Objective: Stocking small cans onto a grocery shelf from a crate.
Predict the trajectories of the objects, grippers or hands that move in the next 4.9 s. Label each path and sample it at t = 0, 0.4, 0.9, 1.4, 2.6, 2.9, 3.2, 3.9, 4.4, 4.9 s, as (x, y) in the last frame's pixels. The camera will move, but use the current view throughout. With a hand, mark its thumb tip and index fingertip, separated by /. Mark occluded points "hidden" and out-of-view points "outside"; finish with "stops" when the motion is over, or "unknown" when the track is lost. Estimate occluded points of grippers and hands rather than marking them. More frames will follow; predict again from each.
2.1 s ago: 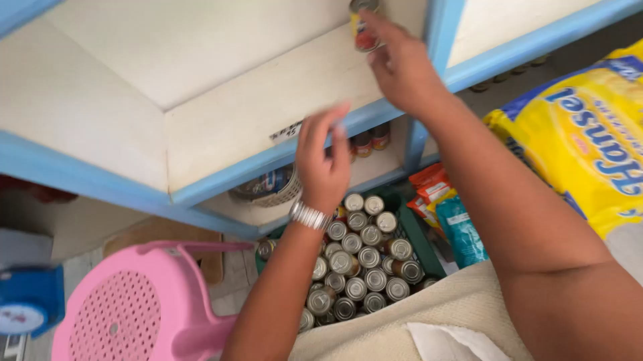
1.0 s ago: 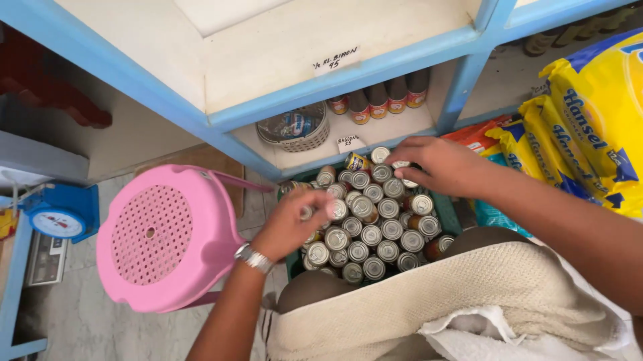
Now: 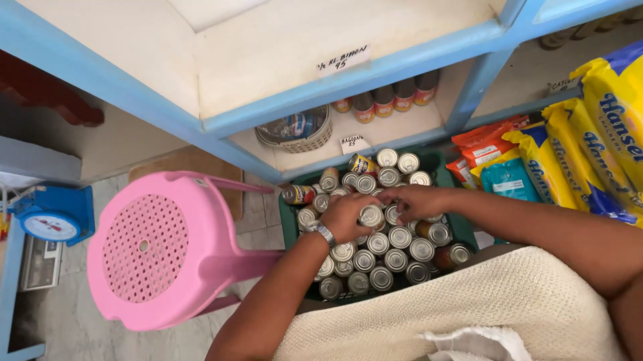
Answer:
yellow Argentina can: (371, 217) (368, 203) (378, 162) (406, 112) outside outside outside outside outside outside
left hand: (370, 236)/(377, 208) (362, 223)/(374, 190) (368, 175)/(366, 157) (392, 132)/(392, 119) outside outside outside outside outside outside
right hand: (400, 224)/(377, 202) (389, 207)/(371, 192) (398, 165)/(389, 160) (416, 142)/(411, 106) (423, 20)/outside (417, 20)/outside (416, 14)/outside (432, 12)/outside (422, 20)/outside (419, 26)/outside

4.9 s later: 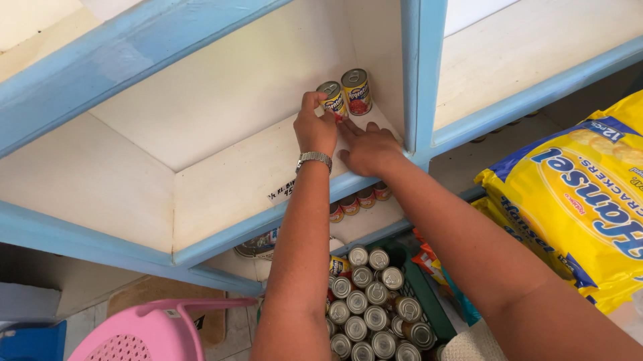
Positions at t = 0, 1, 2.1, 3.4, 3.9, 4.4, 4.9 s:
yellow Argentina can: (317, 330) (317, 330) (317, 330) (317, 330) (313, 333) (318, 324) (313, 297)
left hand: (327, 110)/(322, 99) (332, 113)/(324, 93) (307, 297)/(307, 282) (304, 336)/(318, 306) (306, 353)/(320, 321) (312, 343)/(316, 313) (296, 302)/(294, 288)
right hand: (345, 155)/(342, 123) (344, 154)/(341, 116) (325, 263)/(311, 256) (352, 308)/(331, 296) (352, 328)/(332, 312) (331, 336)/(326, 318) (326, 303)/(317, 289)

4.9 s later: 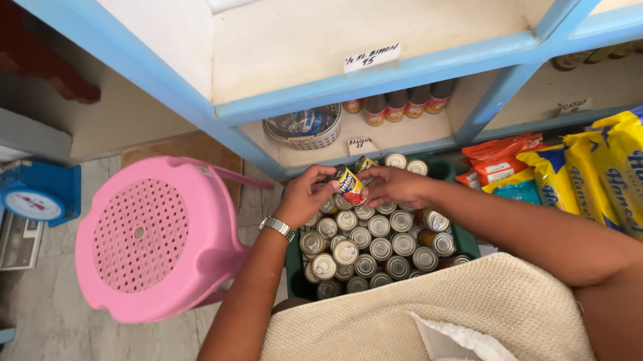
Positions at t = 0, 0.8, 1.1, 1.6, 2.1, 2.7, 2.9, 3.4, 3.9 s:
yellow Argentina can: (351, 187) (389, 126) (425, 85) outside outside outside outside outside outside
left hand: (336, 185)/(334, 173) (372, 143)/(365, 125) (402, 109)/(393, 85) (416, 6)/outside outside outside outside outside outside
right hand: (364, 194)/(353, 181) (404, 150)/(395, 122) (433, 118)/(425, 82) (425, 30)/outside (407, 26)/outside (415, 20)/outside (419, 30)/(410, 30) (421, 31)/(411, 19) (400, 34)/(414, 1)

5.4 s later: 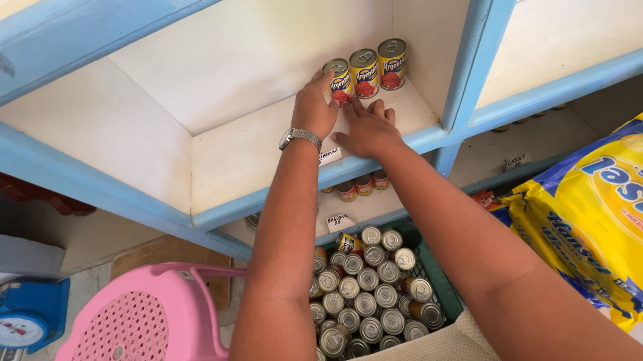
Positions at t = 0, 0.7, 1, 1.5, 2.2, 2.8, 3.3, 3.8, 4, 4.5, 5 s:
yellow Argentina can: hidden (322, 316) (322, 316) (322, 316) (325, 308) (329, 316) (320, 291) (315, 282) (308, 273) (304, 198) (316, 130)
left hand: (334, 100)/(331, 69) (314, 185)/(325, 174) (295, 245)/(303, 236) (292, 293)/(293, 273) (326, 360)/(335, 325) (330, 332)/(323, 299) (316, 291)/(305, 279) (304, 278)/(299, 271) (295, 273)/(289, 265) (291, 219)/(278, 210) (308, 149)/(302, 142)
right hand: (335, 139)/(346, 101) (345, 107)/(348, 101) (343, 130)/(344, 120) (327, 266)/(315, 254) (361, 327)/(346, 318) (351, 326)/(333, 311) (339, 304)/(321, 286) (330, 288)/(322, 274) (329, 292)/(317, 263) (335, 220)/(325, 172) (329, 148)/(331, 112)

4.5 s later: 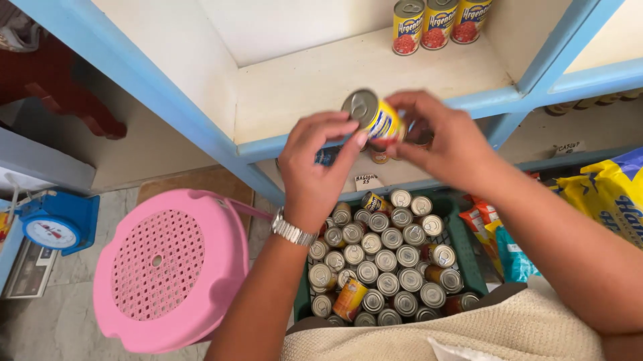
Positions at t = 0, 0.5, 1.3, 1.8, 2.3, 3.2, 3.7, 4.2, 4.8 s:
yellow Argentina can: (374, 118) (390, 60) (383, 64) (382, 60) (379, 48) (381, 37) (383, 41) (383, 40) (384, 46)
left hand: (359, 136)/(349, 123) (378, 77)/(375, 67) (380, 64)/(380, 56) (379, 56)/(379, 46) (379, 44)/(378, 34) (382, 32)/(382, 23) (385, 34)/(384, 25) stops
right hand: (392, 152)/(392, 103) (393, 85)/(407, 44) (393, 88)/(392, 57) (408, 84)/(401, 52) (402, 86)/(388, 60) (401, 92)/(389, 56) (401, 91)/(390, 60) (403, 90)/(389, 60) (411, 70)/(399, 55)

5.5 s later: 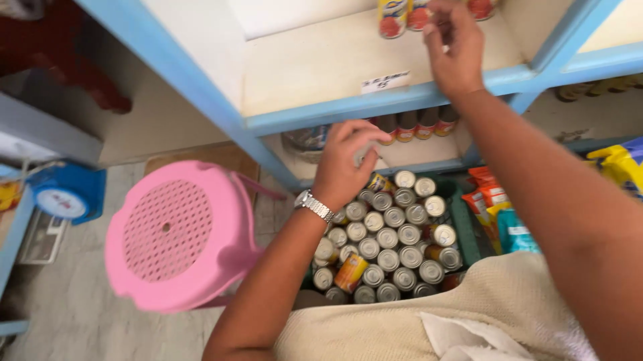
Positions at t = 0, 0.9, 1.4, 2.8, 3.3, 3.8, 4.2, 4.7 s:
yellow Argentina can: hidden (323, 237) (335, 219) (345, 170) (353, 153) (378, 60) (385, 31) (380, 33)
left hand: (374, 150)/(385, 139) (338, 274)/(315, 234) (336, 233)/(330, 207) (328, 193)/(326, 187) (334, 173)/(334, 165) (359, 85)/(357, 75) (368, 44)/(372, 36) (370, 35)/(372, 27)
right hand: (428, 25)/(431, 10) (357, 249)/(347, 246) (363, 218)/(352, 216) (370, 170)/(367, 157) (380, 156)/(374, 144) (405, 76)/(404, 56) (404, 49)/(404, 30) (394, 59)/(398, 44)

